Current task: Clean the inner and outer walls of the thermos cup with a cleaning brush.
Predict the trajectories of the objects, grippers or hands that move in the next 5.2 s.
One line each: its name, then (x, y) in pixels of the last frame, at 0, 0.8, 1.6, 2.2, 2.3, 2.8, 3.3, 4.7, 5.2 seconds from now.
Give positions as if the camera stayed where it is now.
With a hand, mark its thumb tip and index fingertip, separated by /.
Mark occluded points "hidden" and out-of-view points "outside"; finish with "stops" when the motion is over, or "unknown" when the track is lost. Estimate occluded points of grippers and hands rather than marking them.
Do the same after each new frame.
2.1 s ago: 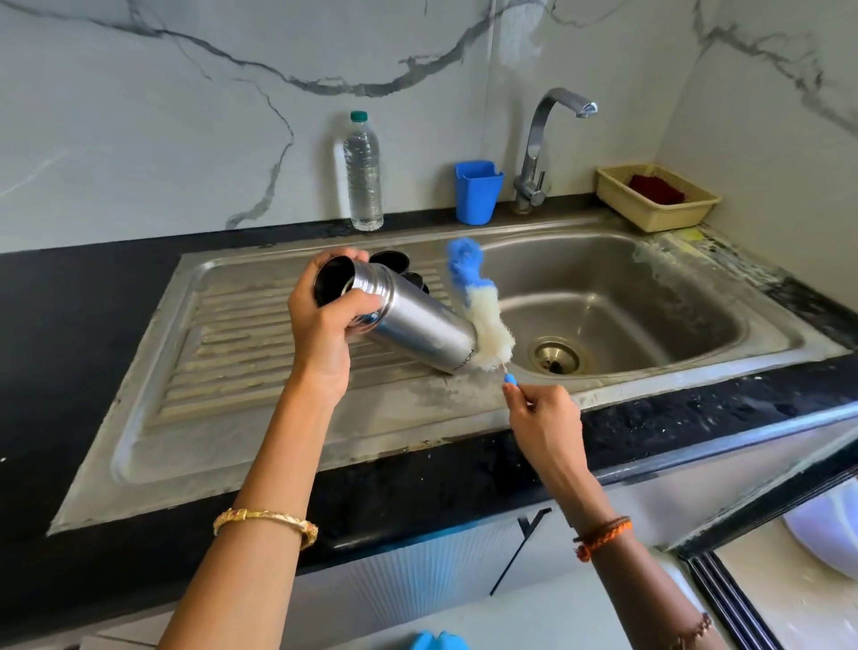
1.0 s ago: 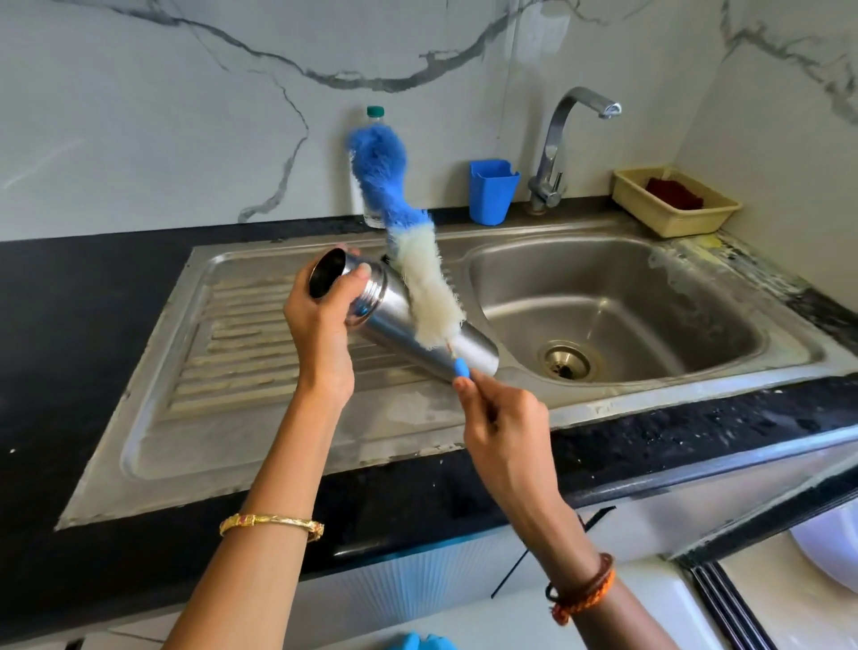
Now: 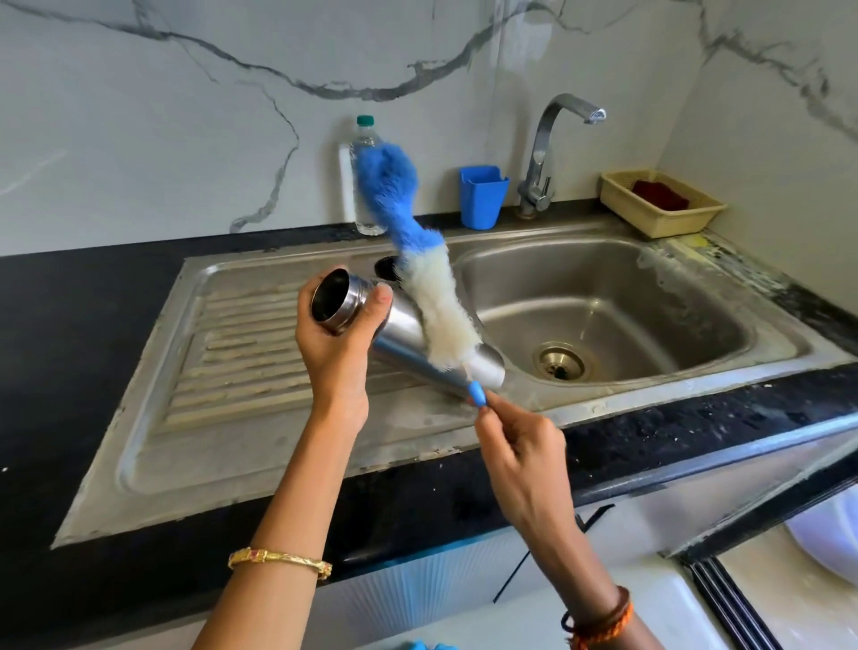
stainless steel thermos body: (409, 336) (425, 350) (431, 356) (420, 357) (417, 355) (402, 333) (384, 333) (408, 283) (427, 253)
blue and white bottle brush: (452, 338) (456, 319) (508, 366) (484, 363) (447, 323) (425, 305) (426, 313) (524, 328) (566, 334)
left hand: (398, 288)/(349, 269) (412, 304)/(362, 273) (398, 327)/(353, 269) (404, 327)/(372, 282) (400, 321)/(375, 269) (370, 318)/(341, 259) (356, 320)/(331, 266) (304, 239)/(287, 238) (345, 219)/(324, 226)
right hand: (488, 409)/(462, 403) (483, 388)/(467, 376) (532, 418)/(521, 405) (530, 407)/(514, 399) (497, 402)/(478, 370) (472, 393)/(458, 361) (473, 372)/(463, 356) (550, 378)/(543, 383) (594, 395)/(587, 402)

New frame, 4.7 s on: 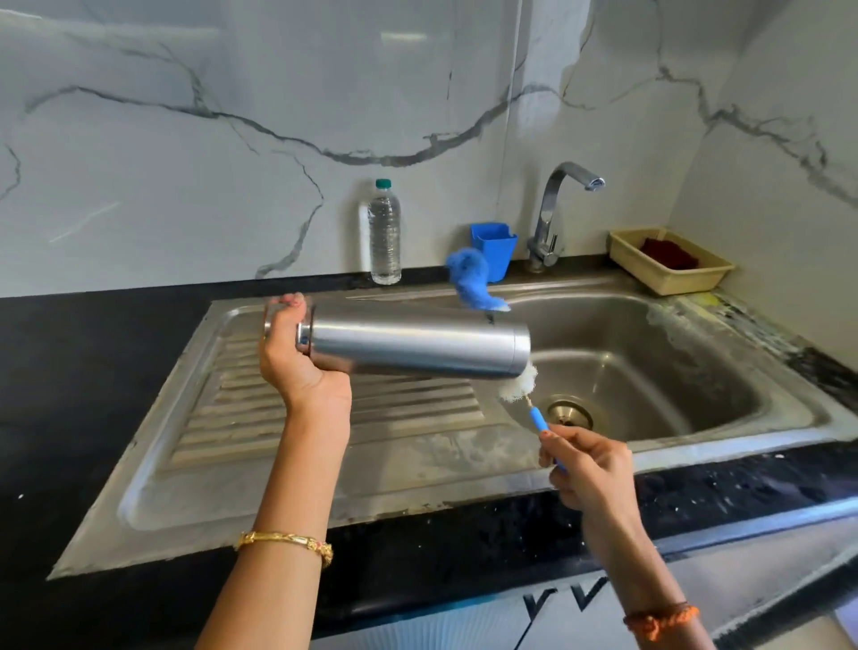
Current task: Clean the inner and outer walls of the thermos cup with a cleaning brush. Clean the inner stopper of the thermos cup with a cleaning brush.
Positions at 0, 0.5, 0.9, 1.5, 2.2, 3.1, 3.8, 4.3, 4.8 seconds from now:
stainless steel thermos body: (402, 339) (419, 310) (445, 287) (430, 280) (435, 298) (428, 276) (293, 320) (284, 320) (300, 321)
blue and white bottle brush: (517, 385) (559, 392) (576, 359) (544, 323) (544, 346) (544, 305) (500, 308) (499, 318) (544, 322)
left hand: (309, 297)/(294, 296) (349, 280)/(329, 285) (386, 252)/(366, 251) (386, 232)/(367, 224) (376, 264)/(363, 265) (385, 225)/(362, 216) (307, 251)/(281, 230) (305, 249)/(239, 218) (450, 331)/(446, 299)
right hand: (543, 436)/(534, 441) (587, 456)/(580, 463) (602, 417)/(595, 425) (557, 380)/(550, 384) (558, 400)/(551, 399) (540, 336)/(545, 345) (514, 344)/(514, 344) (512, 346)/(508, 366) (556, 361)/(548, 381)

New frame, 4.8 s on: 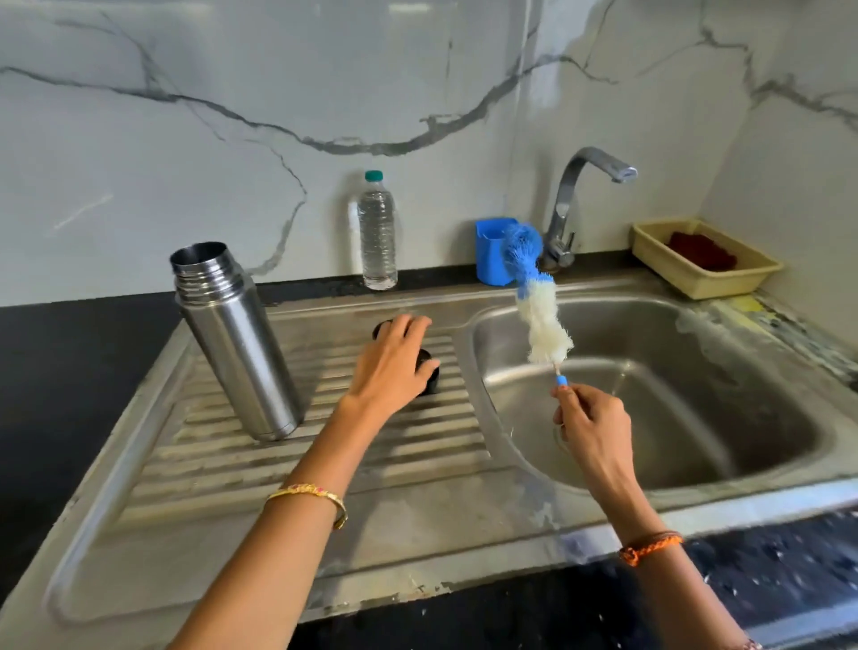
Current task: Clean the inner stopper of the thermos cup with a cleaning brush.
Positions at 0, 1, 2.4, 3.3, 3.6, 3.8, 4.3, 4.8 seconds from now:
blue and white bottle brush: (550, 343) (633, 332) (626, 288) (626, 335) (636, 327) (635, 327) (628, 329) (622, 330)
black thermos stopper: (425, 373) (543, 326) (575, 282) (536, 266) (520, 264) (521, 260) (519, 256) (503, 259)
left hand: (437, 357)/(430, 317) (538, 320)/(532, 314) (572, 281)/(551, 266) (528, 259)/(521, 258) (520, 260)/(506, 243) (515, 253)/(508, 244) (512, 249)/(505, 243) (502, 249)/(492, 241)
right hand: (566, 391)/(556, 414) (658, 375)/(649, 380) (648, 320)/(638, 346) (644, 382)/(631, 366) (659, 361)/(663, 365) (652, 365)/(669, 367) (646, 357)/(666, 379) (640, 355)/(660, 377)

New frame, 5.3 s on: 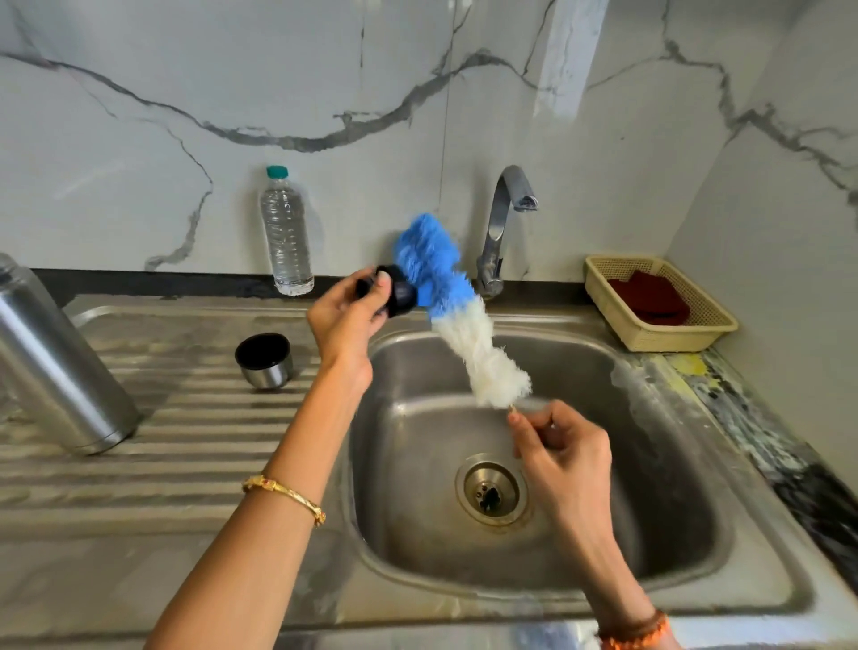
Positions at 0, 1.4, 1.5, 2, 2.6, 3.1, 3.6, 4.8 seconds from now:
blue and white bottle brush: (499, 379) (492, 368) (492, 401) (486, 412) (490, 391) (491, 402) (495, 386) (493, 371)
black thermos stopper: (389, 290) (382, 284) (372, 286) (381, 291) (398, 292) (398, 295) (414, 308) (390, 285)
left hand: (386, 277)/(376, 271) (360, 283)/(387, 284) (350, 285)/(372, 286) (366, 293)/(380, 298) (388, 296)/(394, 294) (394, 291)/(384, 277) (423, 287)/(424, 291) (398, 282)/(392, 274)
right hand: (507, 413)/(518, 446) (505, 398)/(515, 431) (504, 429)/(517, 465) (501, 441)/(514, 474) (501, 421)/(513, 456) (502, 437)/(512, 471) (506, 420)/(512, 454) (505, 410)/(519, 436)

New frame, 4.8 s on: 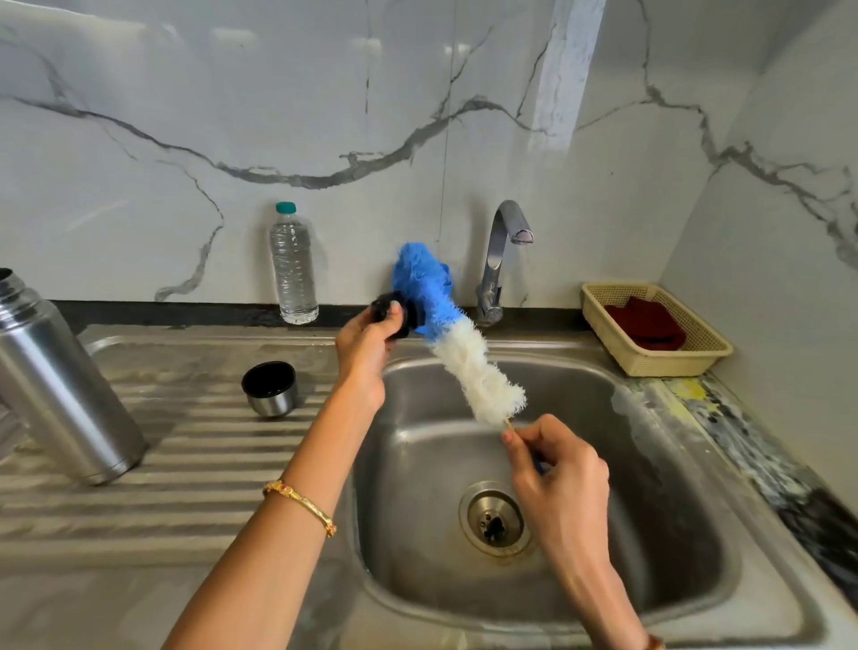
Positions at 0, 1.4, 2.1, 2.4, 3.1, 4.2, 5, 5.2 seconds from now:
blue and white bottle brush: (495, 397) (477, 451) (502, 426) (504, 418) (502, 416) (520, 387) (503, 407) (521, 396)
black thermos stopper: (394, 314) (394, 282) (378, 302) (381, 303) (384, 309) (398, 309) (408, 303) (406, 306)
left hand: (401, 311)/(396, 303) (404, 284)/(380, 263) (384, 296)/(365, 284) (393, 296)/(378, 279) (400, 303)/(384, 282) (389, 299)/(393, 295) (390, 293)/(403, 294) (383, 296)/(403, 303)
right hand: (507, 434)/(521, 461) (500, 473)/(513, 488) (513, 463)/(524, 495) (511, 454)/(522, 486) (512, 454)/(527, 481) (529, 420)/(536, 446) (517, 436)/(524, 462) (529, 428)/(532, 454)

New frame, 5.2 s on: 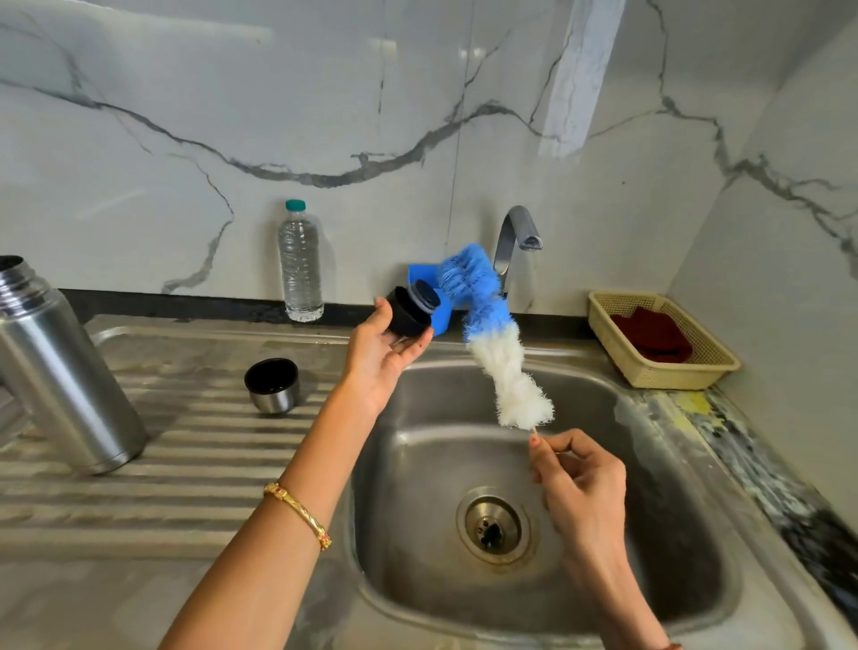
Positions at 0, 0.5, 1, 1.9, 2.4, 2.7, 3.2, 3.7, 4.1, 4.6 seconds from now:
blue and white bottle brush: (523, 403) (496, 422) (489, 422) (483, 406) (481, 428) (477, 448) (505, 399) (497, 393) (498, 399) (508, 396)
black thermos stopper: (412, 308) (390, 315) (401, 317) (414, 334) (407, 337) (375, 325) (405, 320) (410, 328) (401, 337) (414, 341)
left hand: (388, 297)/(409, 305) (369, 306)/(393, 311) (380, 310)/(404, 318) (391, 327)/(413, 335) (382, 331)/(405, 337) (374, 326)/(359, 314) (413, 332)/(395, 292) (420, 342)/(407, 300) (409, 341)/(396, 305) (424, 355)/(413, 311)
right hand: (530, 436)/(532, 463) (509, 452)/(515, 484) (496, 452)/(509, 478) (491, 433)/(503, 454) (487, 456)/(512, 480) (485, 478)/(509, 504) (517, 434)/(526, 456) (508, 426)/(513, 441) (508, 430)/(516, 445) (519, 424)/(528, 440)

